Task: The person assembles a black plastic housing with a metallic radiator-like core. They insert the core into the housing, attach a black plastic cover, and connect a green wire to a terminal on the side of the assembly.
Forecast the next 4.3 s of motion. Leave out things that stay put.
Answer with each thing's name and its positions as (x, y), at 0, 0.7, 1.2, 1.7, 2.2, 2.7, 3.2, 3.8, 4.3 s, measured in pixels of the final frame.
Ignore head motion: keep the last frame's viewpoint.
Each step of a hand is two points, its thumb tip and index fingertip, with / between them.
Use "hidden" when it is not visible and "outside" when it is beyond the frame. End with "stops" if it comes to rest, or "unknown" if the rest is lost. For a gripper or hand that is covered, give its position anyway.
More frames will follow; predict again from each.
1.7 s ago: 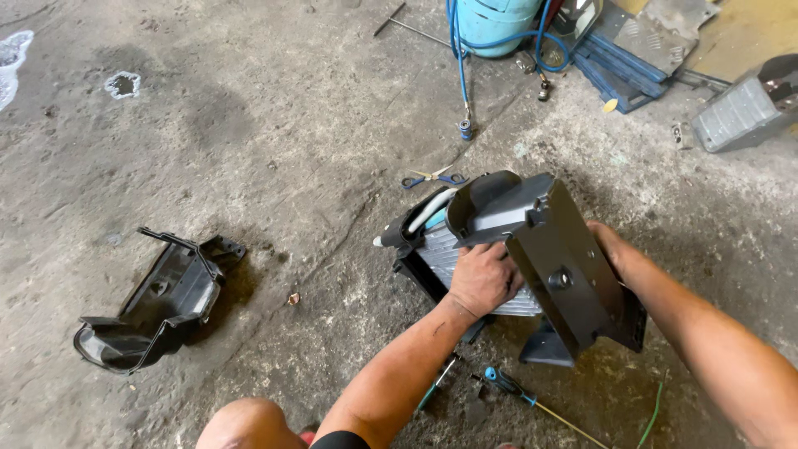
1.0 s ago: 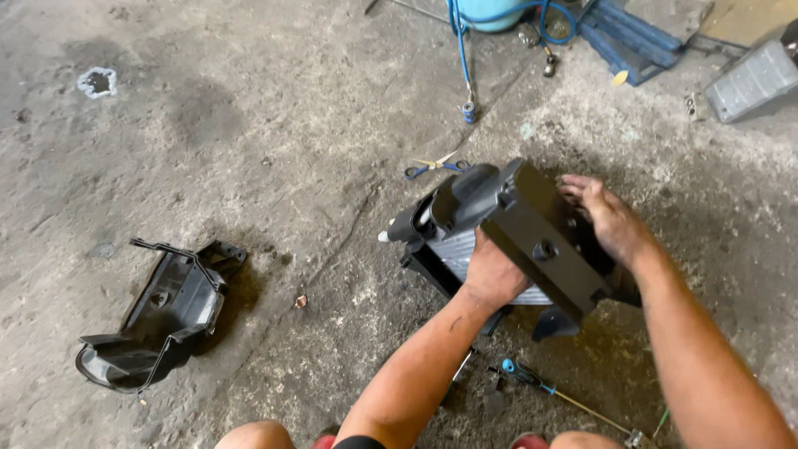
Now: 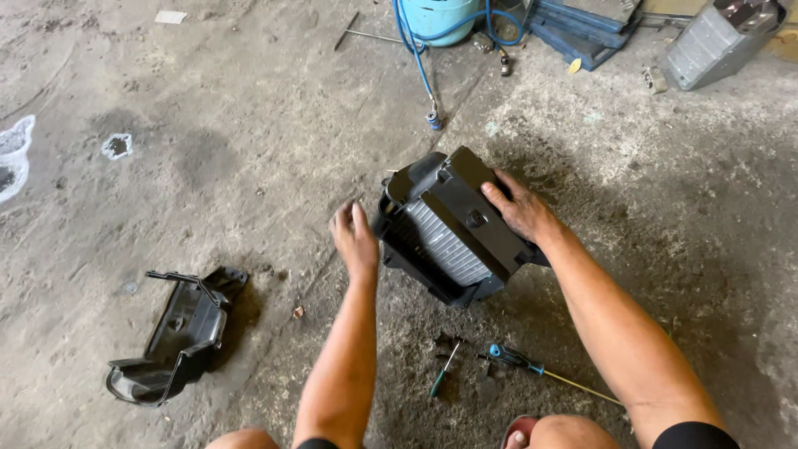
black plastic housing cover: (474, 212) (462, 204) (460, 206) (462, 208) (468, 199) (462, 177) (465, 183) (459, 191) (392, 148)
black plastic housing with metallic core: (430, 249) (432, 251) (427, 250) (418, 241) (423, 235) (419, 217) (419, 219) (414, 226) (387, 228)
left hand: (358, 207)/(354, 204) (395, 173)/(393, 173) (395, 169)/(394, 166) (485, 284)/(472, 270) (505, 267)/(488, 262) (485, 239)/(473, 247) (490, 246)/(477, 251) (485, 267)/(469, 266) (355, 169)/(353, 175)
right hand: (488, 183)/(495, 167) (482, 180)/(492, 170) (501, 190)/(503, 195) (566, 202)/(565, 192) (487, 276)/(489, 265) (466, 282)/(476, 258) (478, 284)/(489, 253) (491, 268)/(499, 259) (411, 213)/(429, 192)

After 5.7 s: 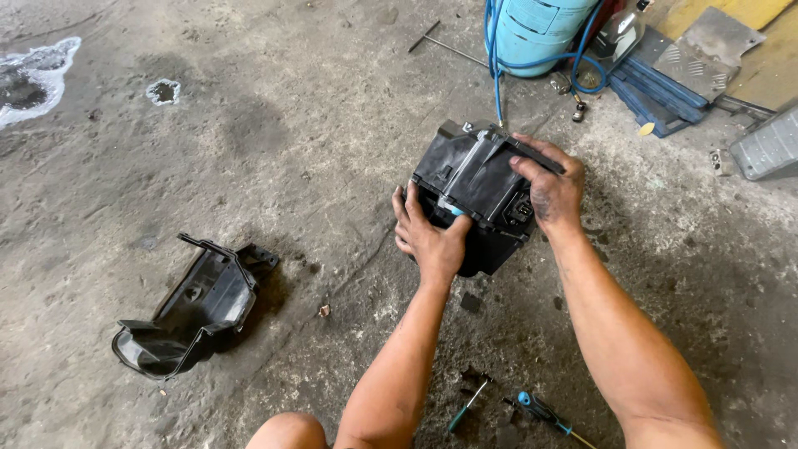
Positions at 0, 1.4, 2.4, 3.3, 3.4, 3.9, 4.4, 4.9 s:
black plastic housing cover: (480, 172) (484, 177) (472, 179) (495, 181) (496, 182) (494, 180) (493, 182) (476, 184)
left hand: (465, 217)/(408, 181) (470, 221)/(389, 184) (484, 240)/(421, 176) (486, 242)/(423, 161) (488, 234)/(422, 160) (478, 220)/(429, 158) (447, 175)/(423, 167) (482, 251)/(418, 185)
right hand: (514, 162)/(516, 136) (521, 180)/(523, 149) (503, 185)/(505, 150) (537, 189)/(544, 157) (537, 189)/(544, 157) (537, 184)/(539, 154) (529, 188)/(529, 157) (517, 183)/(516, 153)

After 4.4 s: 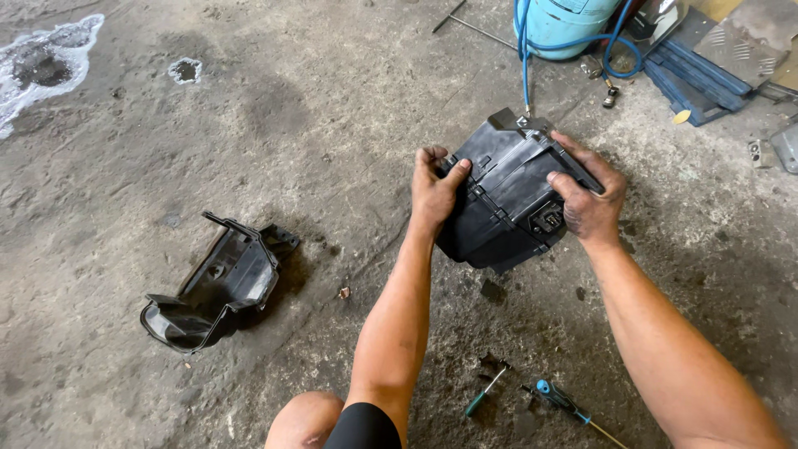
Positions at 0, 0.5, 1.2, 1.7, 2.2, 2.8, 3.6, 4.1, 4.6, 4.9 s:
black plastic housing cover: (517, 168) (500, 170) (491, 157) (504, 153) (503, 154) (506, 154) (462, 140) (466, 134) (430, 148) (460, 148)
black plastic housing with metallic core: (484, 234) (482, 236) (475, 228) (477, 225) (479, 224) (476, 222) (453, 212) (453, 204) (434, 208) (464, 216)
left hand: (469, 160)/(444, 151) (502, 239)/(440, 169) (484, 220)/(412, 142) (472, 189)/(445, 167) (478, 188)/(452, 158) (447, 146)/(443, 155) (398, 159)/(408, 167) (398, 158)/(410, 144) (373, 163)/(382, 172) (394, 169)/(404, 182)
right hand: (555, 175)/(557, 143) (543, 170)/(544, 139) (530, 158)/(529, 136) (541, 155)/(542, 131) (545, 155)/(545, 132) (544, 173)/(570, 131) (645, 314)/(657, 292) outside (501, 348)/(498, 328) (484, 335)/(481, 313)

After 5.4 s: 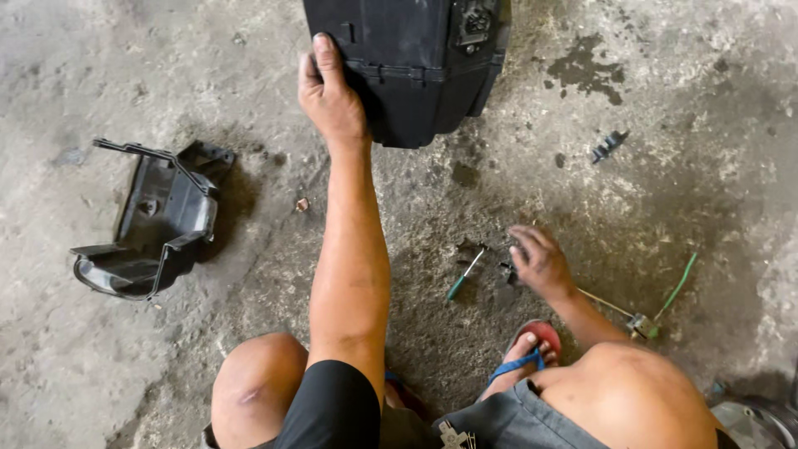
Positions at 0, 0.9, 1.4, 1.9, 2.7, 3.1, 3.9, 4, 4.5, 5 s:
black plastic housing cover: (399, 27) outside outside outside outside outside outside outside outside outside
black plastic housing with metallic core: (411, 106) (413, 90) (386, 53) (380, 47) (399, 61) (403, 71) (449, 33) (453, 41) (447, 31) (451, 30)
left hand: (319, 40)/(338, 59) (315, 16)/(337, 39) (273, 25)/(297, 23) (269, 30)/(290, 23) (295, 30)/(319, 39) (305, 30)/(327, 50) outside outside outside outside
right hand: (512, 248)/(511, 230) (558, 86)/(557, 56) outside outside outside outside outside (519, 2)/outside (539, 3)/outside (494, 21)/(494, 6)

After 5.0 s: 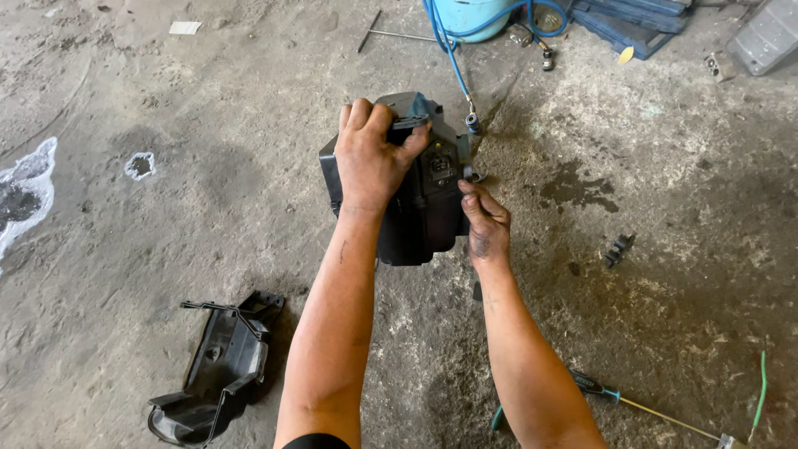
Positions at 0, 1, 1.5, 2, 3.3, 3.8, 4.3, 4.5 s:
black plastic housing cover: (401, 152) (396, 150) (398, 145) (401, 142) (428, 152) (406, 140) stops
small dark retaining clip: (470, 176) (471, 179) (471, 177) (471, 173) (492, 195) (474, 172) stops
left hand: (423, 124)/(392, 126) (415, 122)/(384, 125) (417, 121)/(384, 125) (422, 130)/(390, 131) (465, 133)/(438, 124) (423, 117)/(399, 114) (431, 139)/(423, 100) (435, 136)/(421, 106)
right hand: (468, 198)/(466, 187) (467, 195)/(473, 195) (463, 187)/(472, 187) (467, 189)/(472, 183) (497, 202)/(496, 196) (481, 181)/(478, 175) (485, 170)/(484, 166) (487, 171)/(494, 162)

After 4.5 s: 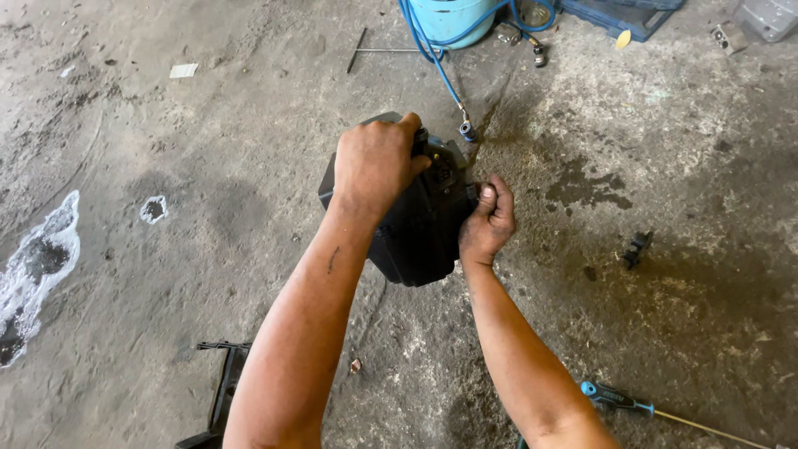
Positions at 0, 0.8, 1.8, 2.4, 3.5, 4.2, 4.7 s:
black plastic housing cover: (399, 168) (399, 169) (395, 171) (395, 171) (398, 175) (414, 179) (411, 186)
black plastic housing with metallic core: (414, 249) (420, 248) (416, 246) (412, 252) (419, 255) (435, 261) (434, 259)
left hand: (424, 162)/(407, 134) (434, 161)/(416, 132) (416, 163)/(395, 135) (416, 166)/(396, 134) (429, 176)/(408, 150) (456, 176)/(438, 151) (440, 169)/(415, 150)
right hand: (487, 186)/(493, 176) (473, 186)/(476, 183) (485, 258)/(486, 252) (463, 204)/(470, 195) (472, 203)/(471, 203) (486, 202)/(489, 186) (480, 197)/(480, 179)

